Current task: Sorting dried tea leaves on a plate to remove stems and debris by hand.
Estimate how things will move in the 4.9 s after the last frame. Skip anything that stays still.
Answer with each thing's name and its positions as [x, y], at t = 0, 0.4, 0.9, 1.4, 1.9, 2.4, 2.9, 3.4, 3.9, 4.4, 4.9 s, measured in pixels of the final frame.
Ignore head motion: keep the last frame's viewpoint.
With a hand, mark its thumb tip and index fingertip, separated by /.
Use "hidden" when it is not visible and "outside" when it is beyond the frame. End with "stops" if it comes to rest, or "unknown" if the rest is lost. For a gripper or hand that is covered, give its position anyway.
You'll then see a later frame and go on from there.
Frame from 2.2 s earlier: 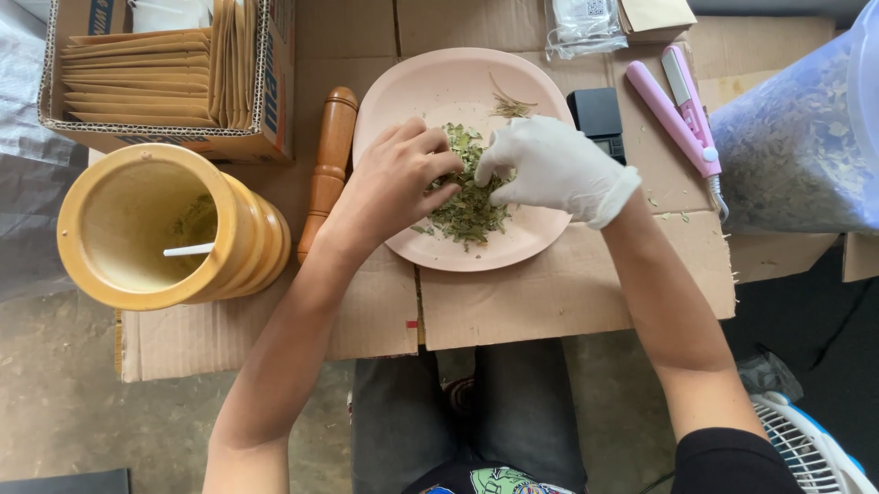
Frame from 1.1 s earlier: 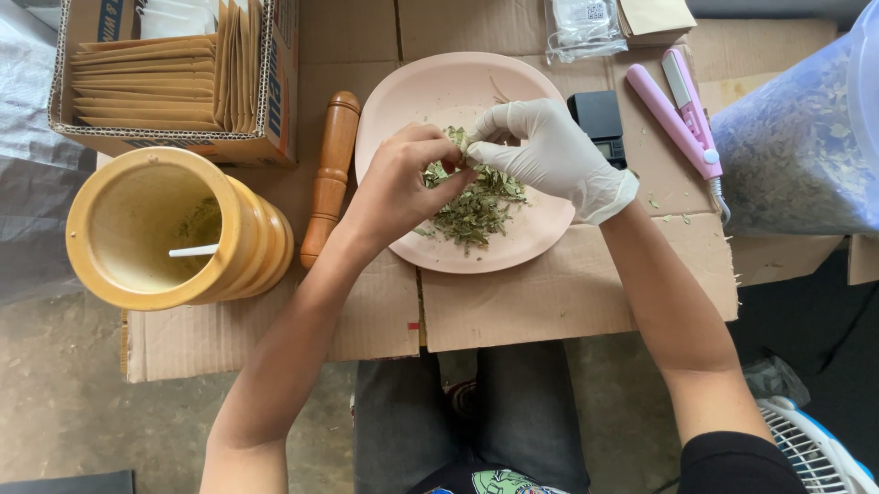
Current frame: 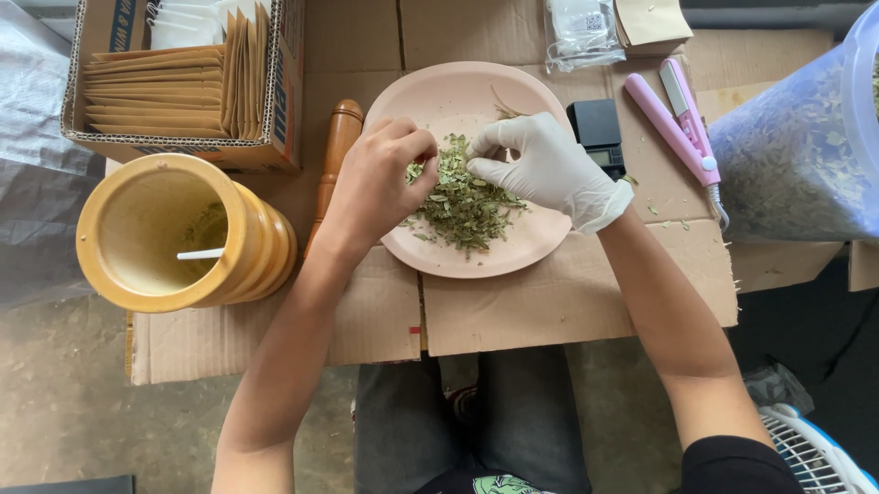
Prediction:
thin dried tea stem: [466, 159] [467, 142] [461, 148] [460, 144] [475, 132] [461, 145] [459, 146] [487, 119] [518, 116] hidden hidden
left hand: [433, 159]/[430, 162] [447, 152]/[452, 151] [454, 161]/[460, 157] [458, 159]/[459, 155] [452, 160]/[455, 161] [458, 160]/[458, 162] [465, 159]/[463, 162] [460, 155]/[459, 145] [454, 150]/[444, 116] [438, 147]/[445, 133] [428, 167]/[432, 162]
right hand: [474, 174]/[473, 167] [468, 156]/[464, 149] [466, 152]/[462, 148] [463, 151]/[461, 143] [484, 144]/[478, 137] [474, 157]/[466, 144] [462, 156]/[463, 135] [494, 124]/[491, 112] [531, 113]/[530, 110] [533, 100]/[518, 103] [477, 160]/[469, 160]

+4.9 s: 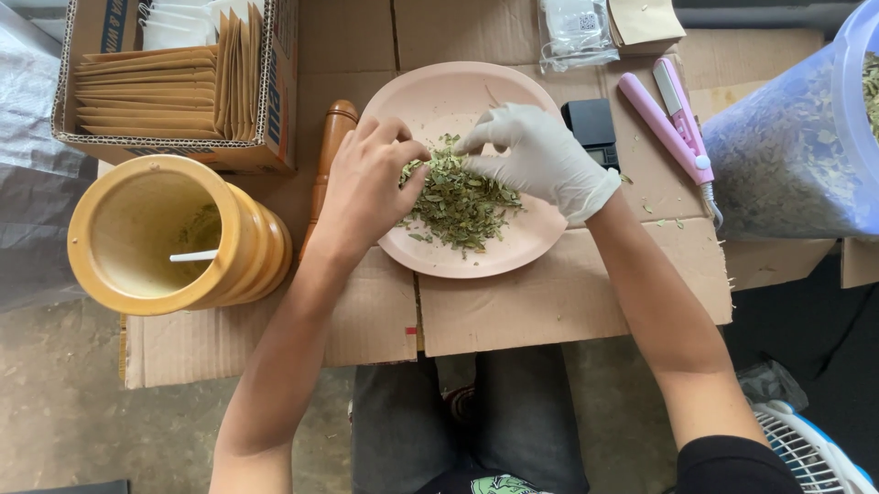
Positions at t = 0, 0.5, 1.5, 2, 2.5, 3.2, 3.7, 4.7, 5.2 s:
thin dried tea stem: hidden hidden hidden [466, 172] [460, 169] [460, 170] [461, 166] [459, 163] [503, 109]
left hand: [422, 168]/[427, 162] [465, 184]/[459, 181] [453, 177]/[452, 177] [459, 181]/[456, 182] [450, 170]/[445, 177] [454, 169]/[448, 175] [449, 166]/[445, 172] [452, 169]/[448, 173] [454, 177]/[450, 177]
right hand: [472, 159]/[463, 160] [492, 162]/[487, 165] [483, 183]/[487, 177] [478, 179]/[485, 174] [474, 182]/[476, 169] [472, 179]/[481, 171] [475, 175]/[482, 168] [470, 172]/[477, 165] [511, 111]/[514, 110]

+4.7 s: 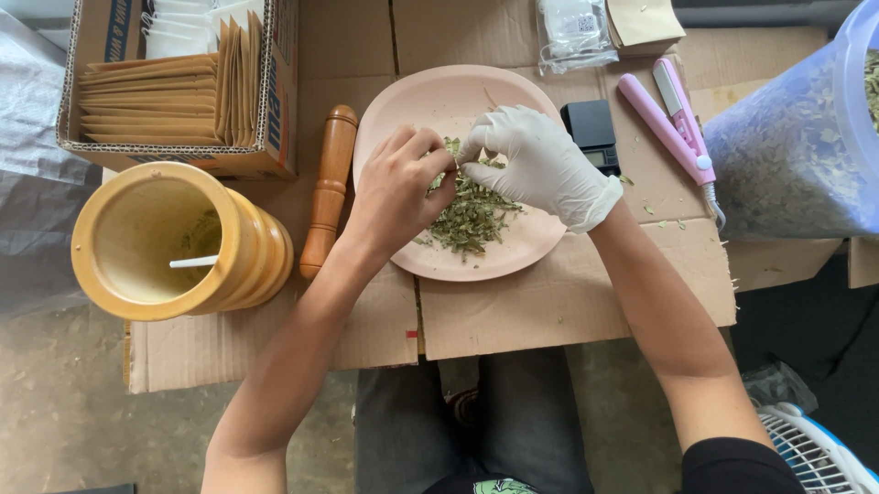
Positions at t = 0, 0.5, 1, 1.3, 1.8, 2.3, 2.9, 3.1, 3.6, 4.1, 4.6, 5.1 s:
pile of dried green tea leaves: [470, 207] [470, 207] [470, 207] [470, 207] [470, 207] [470, 207] [423, 213] [423, 215] [453, 208] stops
thin dried tea stem: [457, 163] [502, 109] [504, 116] hidden hidden hidden hidden hidden hidden hidden hidden hidden
thin dried tea stem: hidden hidden hidden hidden hidden hidden hidden hidden [431, 171] [445, 161] stops
left hand: [451, 170]/[447, 174] [453, 178]/[449, 178] [432, 159]/[445, 148] [432, 165]/[436, 151] [440, 173]/[435, 173] [433, 174]/[436, 165] [407, 148]/[411, 142] [406, 147]/[407, 143] [419, 163]/[426, 161] [437, 166]/[427, 167] [427, 163]/[417, 172] [434, 172]/[422, 177]
right hand: [468, 173]/[475, 166] [509, 111]/[512, 110] [514, 116]/[517, 116] [513, 104]/[511, 102] [465, 186]/[468, 177] [470, 179]/[473, 173] [411, 217]/[422, 200] [429, 206]/[429, 194] [435, 188]/[431, 183] [454, 171]/[447, 168] [462, 166]/[449, 161] [454, 164]/[446, 154]

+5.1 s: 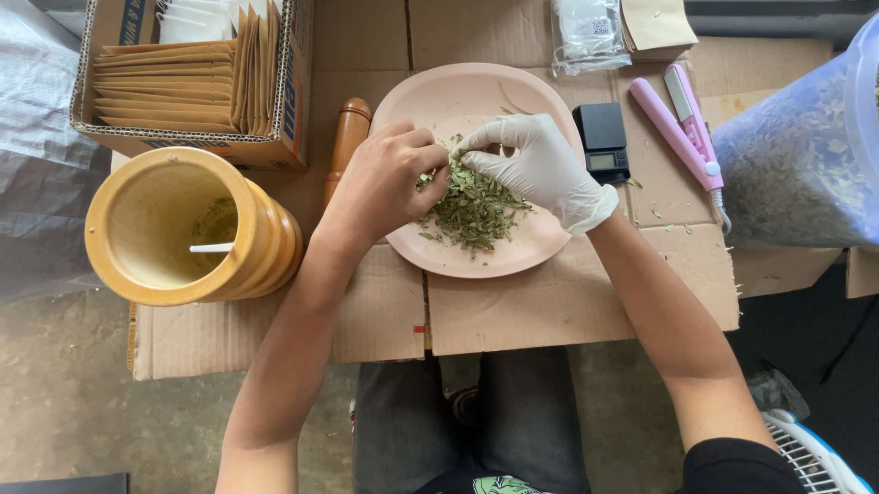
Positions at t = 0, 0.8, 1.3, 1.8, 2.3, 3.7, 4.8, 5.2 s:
thin dried tea stem: [457, 155] [459, 153] [457, 151] [458, 150] [458, 152] [520, 110] hidden hidden
left hand: [446, 169]/[434, 174] [455, 156]/[446, 159] [451, 157]/[444, 160] [449, 154]/[443, 161] [435, 148]/[433, 157] [441, 146]/[440, 147] [469, 199]/[465, 182] [468, 180]/[461, 172]
right hand: [466, 162]/[459, 151] [465, 163]/[461, 154] [465, 162]/[461, 155] [463, 162]/[459, 155] [462, 163]/[459, 155] [528, 114]/[524, 109] [504, 209]/[509, 196] [495, 207]/[511, 196]

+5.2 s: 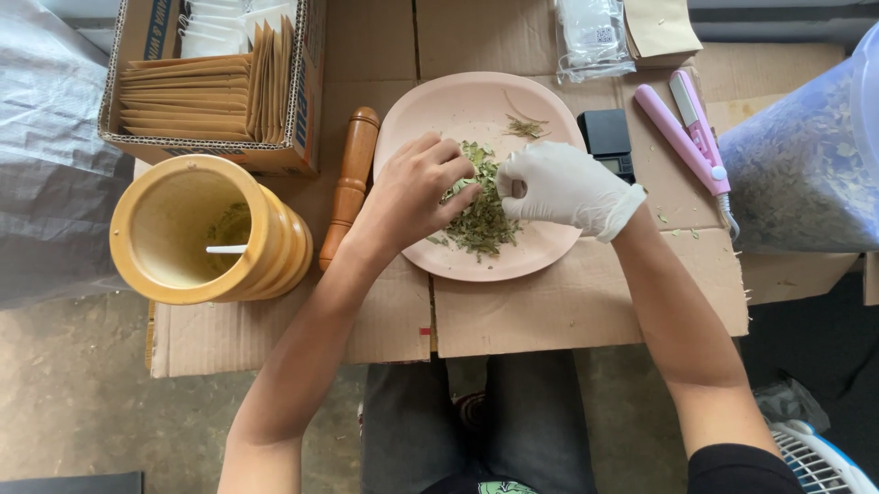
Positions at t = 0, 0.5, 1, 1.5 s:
thin dried tea stem: [501, 200] [494, 171] [494, 168] [485, 176]
left hand: [475, 186]/[469, 179] [483, 174]/[488, 172] [483, 168]/[485, 177] [483, 166]/[475, 180]
right hand: [502, 213]/[517, 202] [490, 184]/[504, 184] [497, 180]/[503, 184] [493, 188]/[496, 185]

